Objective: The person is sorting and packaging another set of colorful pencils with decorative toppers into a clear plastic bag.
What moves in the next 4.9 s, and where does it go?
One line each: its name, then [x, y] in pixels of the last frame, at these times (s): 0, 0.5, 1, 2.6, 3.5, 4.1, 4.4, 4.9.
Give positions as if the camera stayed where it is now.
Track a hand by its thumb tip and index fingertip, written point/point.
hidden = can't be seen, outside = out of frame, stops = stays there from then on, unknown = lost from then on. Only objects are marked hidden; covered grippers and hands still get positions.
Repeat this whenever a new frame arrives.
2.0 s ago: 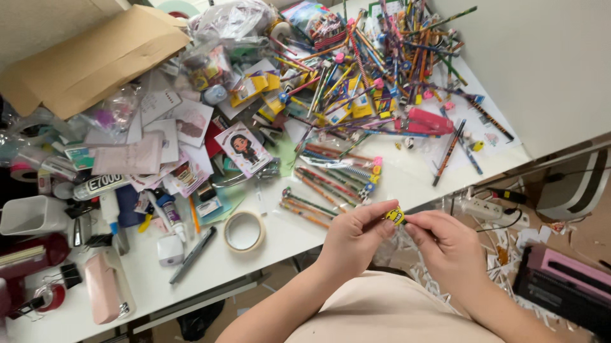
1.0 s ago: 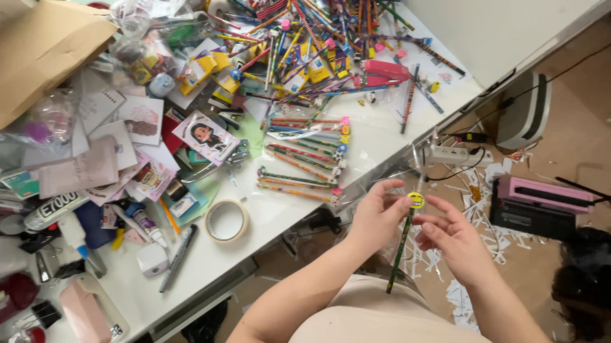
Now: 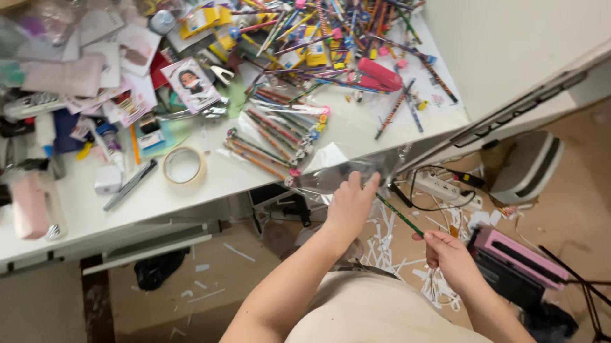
green pencil with yellow smiley topper: [401, 217] [391, 202] [339, 168] [282, 151] [272, 146] [272, 135] [271, 142] [270, 142]
clear plastic bag of pencils: [305, 152] [318, 151] [310, 150] [301, 140] [305, 149] [306, 148] [299, 147] [299, 146]
left hand: [358, 202]/[373, 180] [355, 201]/[357, 197] [372, 202]/[371, 185] [349, 208]/[363, 191] [262, 149]/[252, 125] [266, 156]/[253, 127] [267, 155]/[262, 128] [271, 158]/[268, 132]
right hand: [428, 239]/[415, 242] [426, 216]/[416, 220] [377, 188]/[367, 192] [322, 180]/[323, 177] [302, 183]/[305, 176] [308, 173]/[310, 175] [302, 177]/[306, 172] [307, 178]/[303, 170]

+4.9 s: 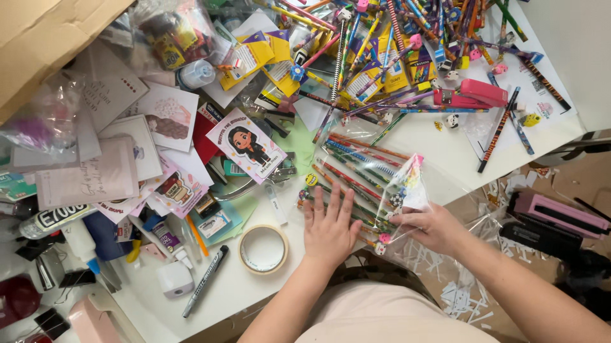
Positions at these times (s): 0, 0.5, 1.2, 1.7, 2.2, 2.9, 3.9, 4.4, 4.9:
green pencil with yellow smiley topper: [355, 204] [347, 198] [341, 198] stops
green patterned pencil: hidden hidden hidden hidden hidden hidden [556, 169] [528, 175] [533, 171]
pink pencil topper: hidden hidden hidden hidden hidden hidden [590, 124] [545, 161] [550, 169]
small clear plastic wrapper: hidden hidden hidden hidden hidden hidden [575, 143] [547, 179] [547, 186]
purple pencil with blue topper: [506, 49] [506, 49] [506, 49] [506, 49] [506, 49] [512, 50] [565, 90] stops
left hand: [364, 227]/[353, 196] [376, 242]/[369, 209] [378, 246]/[373, 212] [378, 247]/[379, 216] [379, 249]/[385, 223] [383, 245]/[379, 217] [560, 187]/[544, 197] [564, 184]/[553, 185] [553, 184]/[549, 196]
right hand: [402, 234]/[393, 225] [398, 233]/[389, 222] [395, 227]/[388, 218] [399, 226]/[396, 216] [422, 245]/[416, 237] [511, 74]/[507, 79] [600, 130]/[585, 131] [552, 171]/[541, 167] [562, 171]/[547, 168]

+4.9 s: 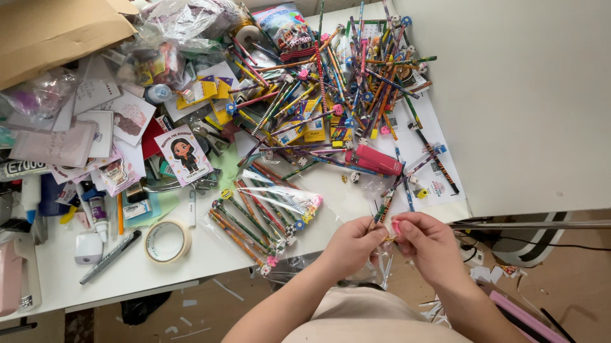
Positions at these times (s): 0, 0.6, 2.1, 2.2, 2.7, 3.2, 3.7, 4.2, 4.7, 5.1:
green patterned pencil: [374, 222] [390, 216] [355, 212] [349, 211] [357, 213] [353, 213] [352, 215] [364, 216] [357, 216] [364, 218]
pink pencil topper: [397, 227] [421, 220] [390, 202] [376, 195] [376, 197] [369, 196] [368, 197] [384, 205] [365, 199] [383, 204]
small clear plastic wrapper: [388, 238] [409, 224] [386, 204] [374, 200] [376, 202] [370, 202] [369, 203] [382, 210] [366, 206] [382, 207]
gold twist tie: [390, 239] hidden [382, 225] [380, 222] [391, 224] [386, 221] [382, 221] [386, 228] [378, 225] [391, 223]
left hand: [386, 235]/[382, 246] [396, 231]/[393, 224] [379, 230]/[379, 228] [374, 225]/[372, 221] [377, 228]/[376, 229] [375, 223]/[371, 224] [369, 227]/[367, 226] [372, 229]/[366, 233] [367, 226]/[364, 225] [373, 228]/[367, 230]
right hand: [403, 230]/[396, 226] [424, 232]/[428, 227] [411, 226]/[414, 213] [393, 239]/[404, 227] [402, 220]/[399, 233] [393, 230]/[394, 221] [395, 232]/[396, 219] [393, 241]/[397, 250] [387, 236]/[386, 227] [396, 230]/[403, 238]

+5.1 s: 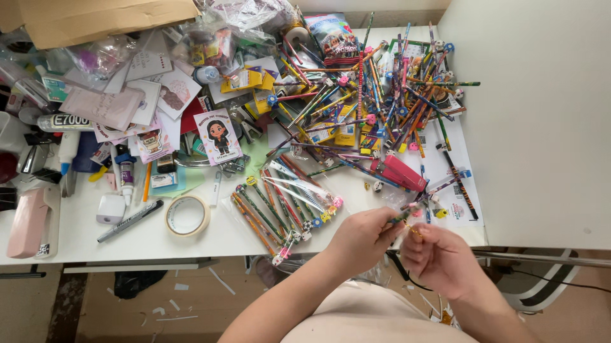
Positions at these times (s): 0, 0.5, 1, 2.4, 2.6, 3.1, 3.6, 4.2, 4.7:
green patterned pencil: [393, 221] [404, 228] [396, 215] [352, 208] [359, 203] [357, 203] [368, 209] [346, 210] [369, 205]
pink pencil topper: [414, 210] [406, 209] [424, 206] [386, 196] [389, 202] [377, 196] [376, 198] [375, 199] [383, 204]
small clear plastic wrapper: [411, 214] [403, 211] [414, 205] [382, 194] [386, 200] [381, 203] [389, 205] [394, 200] hidden
gold twist tie: [415, 232] [413, 227] [411, 222] [409, 206] hidden hidden hidden hidden hidden
left hand: [401, 231]/[394, 233] [414, 243]/[400, 230] [402, 228]/[397, 234] [372, 203]/[375, 204] [374, 203]/[377, 209] [378, 206]/[375, 209] [387, 222]/[382, 218] [359, 212]/[358, 212] [379, 226]/[370, 225]
right hand: [420, 239]/[425, 248] [421, 237]/[416, 242] [421, 237]/[417, 231] [415, 213]/[416, 207] [407, 208]/[402, 197] [378, 231]/[382, 218] [399, 221]/[397, 226] [415, 208]/[417, 208] [383, 217]/[387, 208]

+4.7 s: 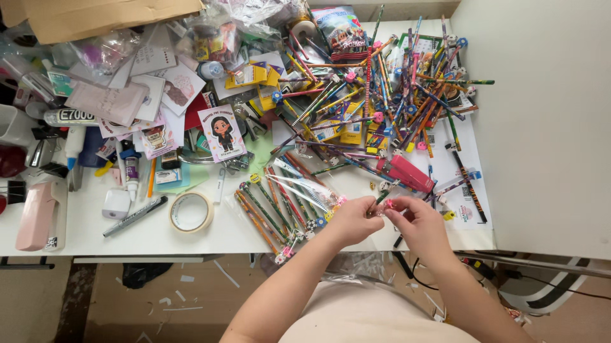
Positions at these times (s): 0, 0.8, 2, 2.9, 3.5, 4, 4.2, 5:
clear plastic bag of pencils: [293, 210] [293, 210] [293, 210] [293, 210] [296, 222] [305, 233] [304, 229] [295, 225]
green patterned pencil: [374, 205] [370, 182] [280, 315] [368, 323] outside outside [386, 329] [397, 295]
pink pencil topper: [389, 204] [437, 207] [315, 318] [369, 267] [418, 300] [379, 286] hidden hidden
left hand: [384, 226]/[375, 224] [372, 193]/[365, 199] [251, 328]/[258, 322] [336, 328]/[345, 303] [362, 293]/[368, 284] [346, 292]/[358, 279] [347, 294]/[354, 273] [341, 278]/[348, 272]
right hand: [388, 217]/[393, 208] [435, 217]/[436, 207] [314, 336]/[314, 314] outside outside outside outside/[401, 337] [420, 330]/[414, 319]

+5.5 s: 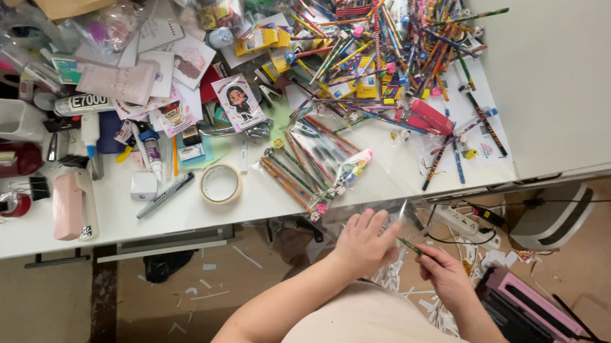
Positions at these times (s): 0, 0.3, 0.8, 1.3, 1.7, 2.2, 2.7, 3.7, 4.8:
clear plastic bag of pencils: [332, 176] [335, 182] [333, 175] [333, 180] [349, 189] [348, 194] [343, 196] [319, 188] [319, 188]
green patterned pencil: [409, 245] [388, 223] [339, 191] [324, 176] [324, 167] [325, 172] [318, 170] [301, 156] [301, 156]
pink pencil topper: hidden [355, 195] [302, 168] [289, 150] [290, 144] [292, 138] [285, 134] stops
left hand: [391, 250]/[396, 226] [394, 237]/[397, 221] [397, 230]/[402, 222] [378, 228]/[387, 209] [308, 171]/[298, 142] [312, 182]/[298, 142] [312, 182]/[306, 146] [323, 186]/[331, 171] unknown
right hand: [424, 265]/[417, 253] [414, 252]/[404, 237] [364, 201]/[361, 201] [343, 196]/[349, 196] [351, 199]/[348, 194] [345, 195]/[347, 197] [334, 195]/[337, 193] [428, 212]/[423, 216] [435, 7]/[434, 10]

